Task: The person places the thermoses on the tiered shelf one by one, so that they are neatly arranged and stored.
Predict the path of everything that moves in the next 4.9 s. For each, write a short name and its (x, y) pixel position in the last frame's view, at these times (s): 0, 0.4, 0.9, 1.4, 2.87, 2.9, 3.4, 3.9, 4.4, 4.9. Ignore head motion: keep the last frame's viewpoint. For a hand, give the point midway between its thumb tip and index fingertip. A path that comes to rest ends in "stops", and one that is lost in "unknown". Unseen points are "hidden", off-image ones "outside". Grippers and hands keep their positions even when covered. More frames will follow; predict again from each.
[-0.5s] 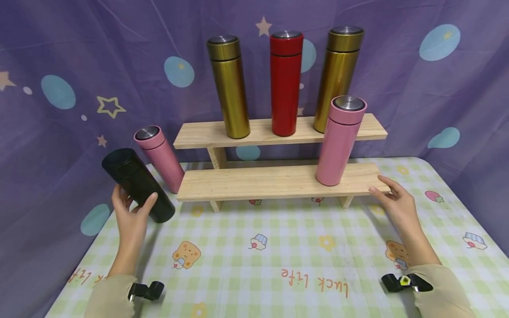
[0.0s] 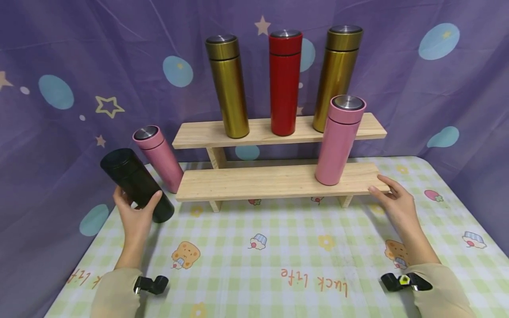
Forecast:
black thermos: (138, 185) (139, 184) (136, 186) (129, 189) (148, 177) (149, 176) (176, 169) (201, 165) (221, 161) (244, 156)
left hand: (134, 186) (134, 185) (132, 187) (129, 191) (151, 182) (152, 181) (177, 174) (199, 171) (221, 167) (243, 160)

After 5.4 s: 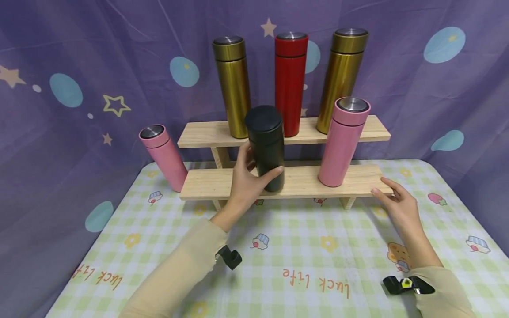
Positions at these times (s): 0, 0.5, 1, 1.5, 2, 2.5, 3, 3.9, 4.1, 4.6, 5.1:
black thermos: (267, 148) (281, 142) (290, 140) (295, 139) (300, 139) stops
left hand: (264, 153) (277, 145) (285, 141) (289, 141) (292, 144) (288, 148) (276, 153) (227, 159) (215, 161) (186, 163) (166, 165)

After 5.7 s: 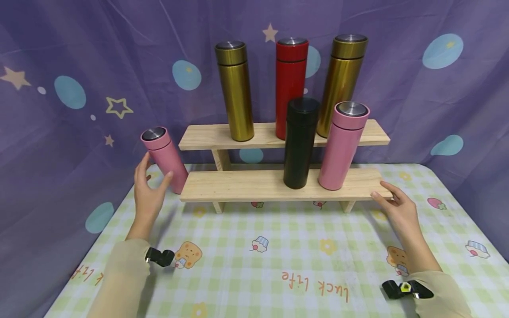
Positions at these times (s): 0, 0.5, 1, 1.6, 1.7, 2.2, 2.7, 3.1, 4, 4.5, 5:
pink thermos: (166, 160) (166, 160) (166, 160) (166, 159) (166, 159) (166, 159) (160, 153) (148, 148) (159, 149) (175, 151) (199, 153)
left hand: (154, 163) (152, 157) (152, 150) (156, 152) (156, 152) (157, 152) (150, 146) (139, 143) (151, 146) (165, 146) (189, 147)

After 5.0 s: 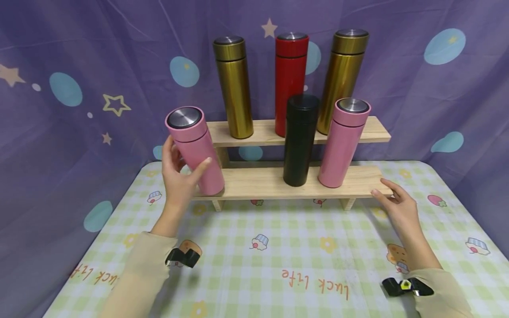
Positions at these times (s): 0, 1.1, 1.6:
pink thermos: (197, 151) (238, 145) hidden
left hand: (188, 145) (229, 138) unknown

